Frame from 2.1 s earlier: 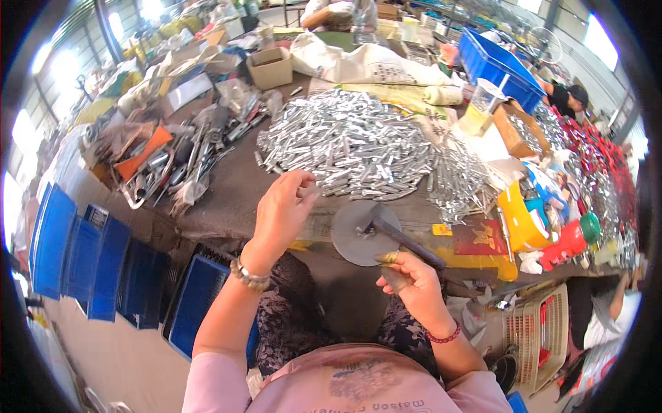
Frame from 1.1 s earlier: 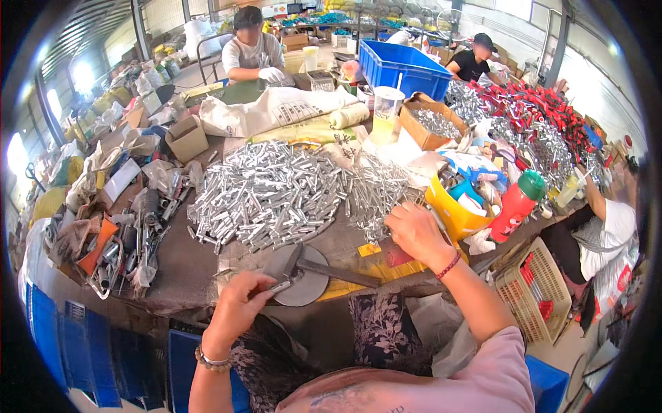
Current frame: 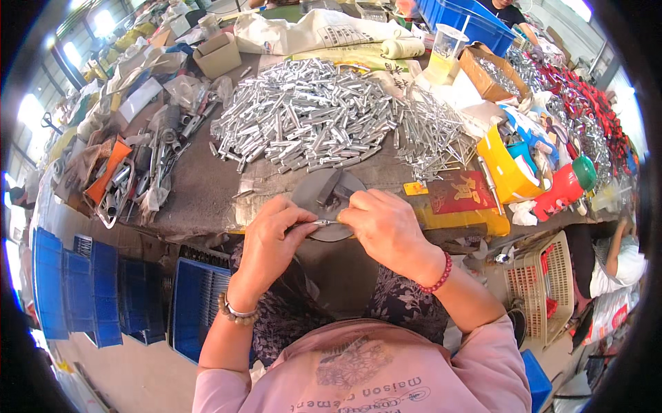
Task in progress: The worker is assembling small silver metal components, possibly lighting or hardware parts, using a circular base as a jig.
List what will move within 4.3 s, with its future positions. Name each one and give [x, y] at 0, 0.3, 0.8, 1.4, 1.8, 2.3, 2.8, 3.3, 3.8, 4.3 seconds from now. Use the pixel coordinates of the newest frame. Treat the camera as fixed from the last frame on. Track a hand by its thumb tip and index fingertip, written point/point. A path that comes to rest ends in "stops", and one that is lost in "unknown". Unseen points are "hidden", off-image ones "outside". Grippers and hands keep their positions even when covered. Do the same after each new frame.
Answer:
hammer with dark handle: [344, 193] [344, 193] [344, 193] [344, 193] [344, 193] [344, 193] [344, 193] [363, 196] [354, 217] [359, 214]
thin silver metal rod: [334, 222] [329, 224] [350, 220] hidden hidden hidden hidden [349, 219] [343, 221] [343, 220]
left hand: [310, 228]/[309, 219] [308, 229]/[306, 222] [312, 228]/[311, 220] [324, 228]/[320, 223] [319, 232]/[320, 227] [315, 229]/[312, 222] stops
right hand: [353, 224]/[351, 224] [347, 229]/[343, 225] [435, 190]/[432, 184] [403, 199]/[405, 190] [359, 212]/[357, 200] [335, 218]/[323, 189] [329, 228]/[305, 205] [378, 209]/[367, 187] [381, 239]/[355, 215] [374, 231]/[353, 203]

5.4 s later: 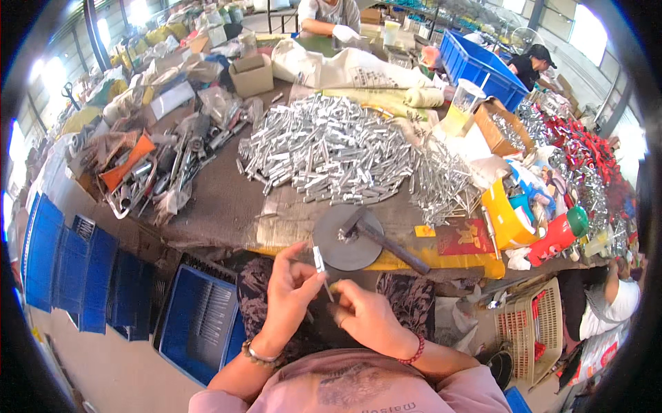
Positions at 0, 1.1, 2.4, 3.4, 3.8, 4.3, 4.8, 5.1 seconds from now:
short silver metal socket: hidden hidden [252, 191] [332, 255] stops
thin silver metal rod: hidden hidden hidden [357, 257] [352, 252] [349, 252] [343, 253] [356, 252]
left hand: [320, 274]/[304, 246] [197, 347]/[197, 344] [246, 195]/[241, 179] [330, 259]/[332, 248] [324, 257]/[323, 247] stops
right hand: [334, 311]/[334, 290] [380, 243]/[381, 229] [415, 255]/[418, 241] [373, 259]/[372, 248] [371, 260]/[368, 252] [368, 260]/[368, 258] [359, 261]/[354, 254] [434, 220]/[431, 215]

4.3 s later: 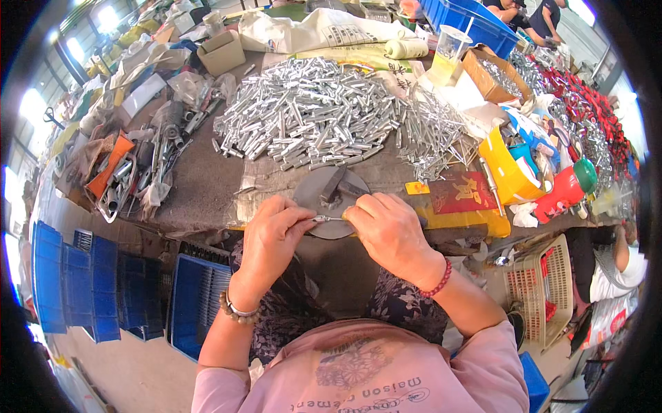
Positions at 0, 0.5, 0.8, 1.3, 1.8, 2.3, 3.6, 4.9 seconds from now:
hammer with dark handle: [354, 191] [354, 191] [354, 191] [354, 191] [354, 191] [354, 191] hidden [354, 216]
left hand: [310, 225]/[308, 215] [307, 227]/[307, 216] [307, 226]/[306, 218] [306, 228]/[308, 217] [308, 228]/[306, 220] [309, 227]/[307, 219] [328, 221]/[326, 211] [313, 226]/[311, 217]
right hand: [358, 225]/[358, 223] [349, 227]/[342, 221] [429, 176]/[425, 170] [430, 179]/[427, 175] [430, 182]/[427, 176] [409, 179]/[405, 167] [350, 217]/[318, 192] [379, 238]/[349, 215]

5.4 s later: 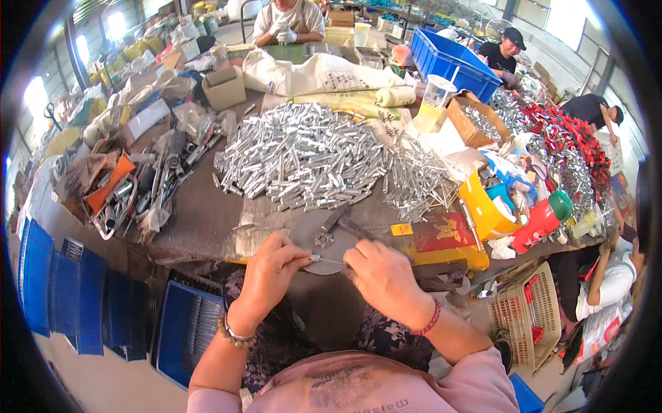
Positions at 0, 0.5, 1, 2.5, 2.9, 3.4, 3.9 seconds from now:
short silver metal socket: [313, 257] [315, 256] [286, 262] hidden hidden hidden hidden
thin silver metal rod: [333, 261] [328, 283] [304, 301] hidden hidden hidden hidden
left hand: [306, 262]/[305, 254] [300, 269]/[293, 242] [291, 280]/[272, 253] [164, 325]/[160, 325] [169, 256]/[168, 255] [280, 212]/[277, 198] [271, 226]/[274, 210]
right hand: [351, 273]/[355, 267] [331, 303]/[332, 292] [325, 308]/[321, 285] [354, 278]/[347, 261] [418, 214]/[416, 208] [418, 209]/[417, 206] [360, 254]/[360, 247]

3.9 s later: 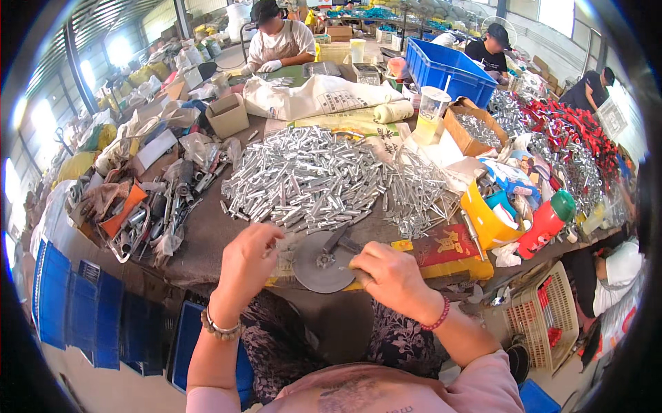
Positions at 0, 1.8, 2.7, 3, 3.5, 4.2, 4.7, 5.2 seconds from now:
hammer with dark handle: [354, 248] [354, 248] [354, 248] [354, 248] [354, 248] [343, 276] [350, 252] [356, 256]
thin silver metal rod: [345, 268] [341, 275] [329, 274] hidden hidden hidden [335, 272] [328, 297]
left hand: [276, 250]/[278, 234] [307, 281]/[305, 274] [311, 279]/[309, 272] [311, 280]/[307, 273] [312, 280]/[308, 274] [311, 280]/[308, 272] [311, 280]/[308, 271] [304, 282]/[301, 262]
right hand: [361, 272]/[359, 266] [407, 238]/[407, 231] [338, 268]/[330, 265] [332, 271]/[329, 268] [327, 273]/[328, 271] [363, 290]/[339, 275] [362, 266]/[350, 253] [339, 311]/[343, 302]

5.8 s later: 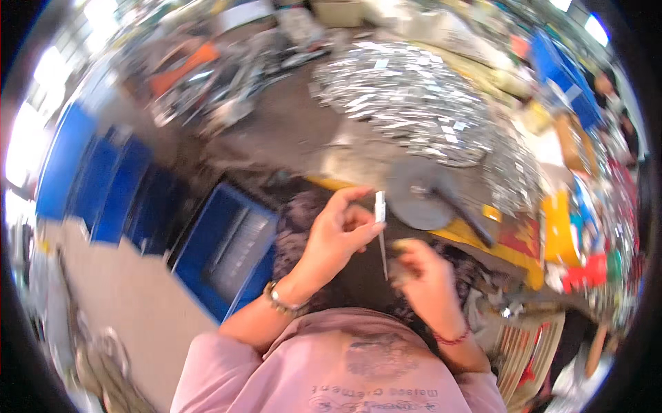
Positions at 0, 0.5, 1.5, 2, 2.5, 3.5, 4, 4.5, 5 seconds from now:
short silver metal socket: [380, 206] [204, 256] hidden hidden hidden hidden hidden hidden hidden
thin silver metal rod: [383, 253] [224, 273] [228, 271] hidden hidden hidden hidden hidden hidden
thin silver metal rod: hidden hidden hidden hidden hidden [434, 214] [418, 206] [418, 207] [424, 211]
left hand: [379, 226]/[367, 192] [205, 256]/[201, 252] [212, 267]/[210, 268] [316, 141]/[314, 130] [350, 115]/[347, 111] [388, 202]/[389, 192] [391, 200]/[395, 190] [389, 201]/[392, 193] [387, 204]/[392, 196]
right hand: [391, 268]/[395, 246] [456, 224]/[456, 210] [457, 225]/[456, 212] [438, 233]/[434, 221] [463, 250]/[464, 237] [448, 229]/[451, 223] [434, 219]/[437, 221] [433, 216]/[435, 216] [502, 207]/[503, 202]

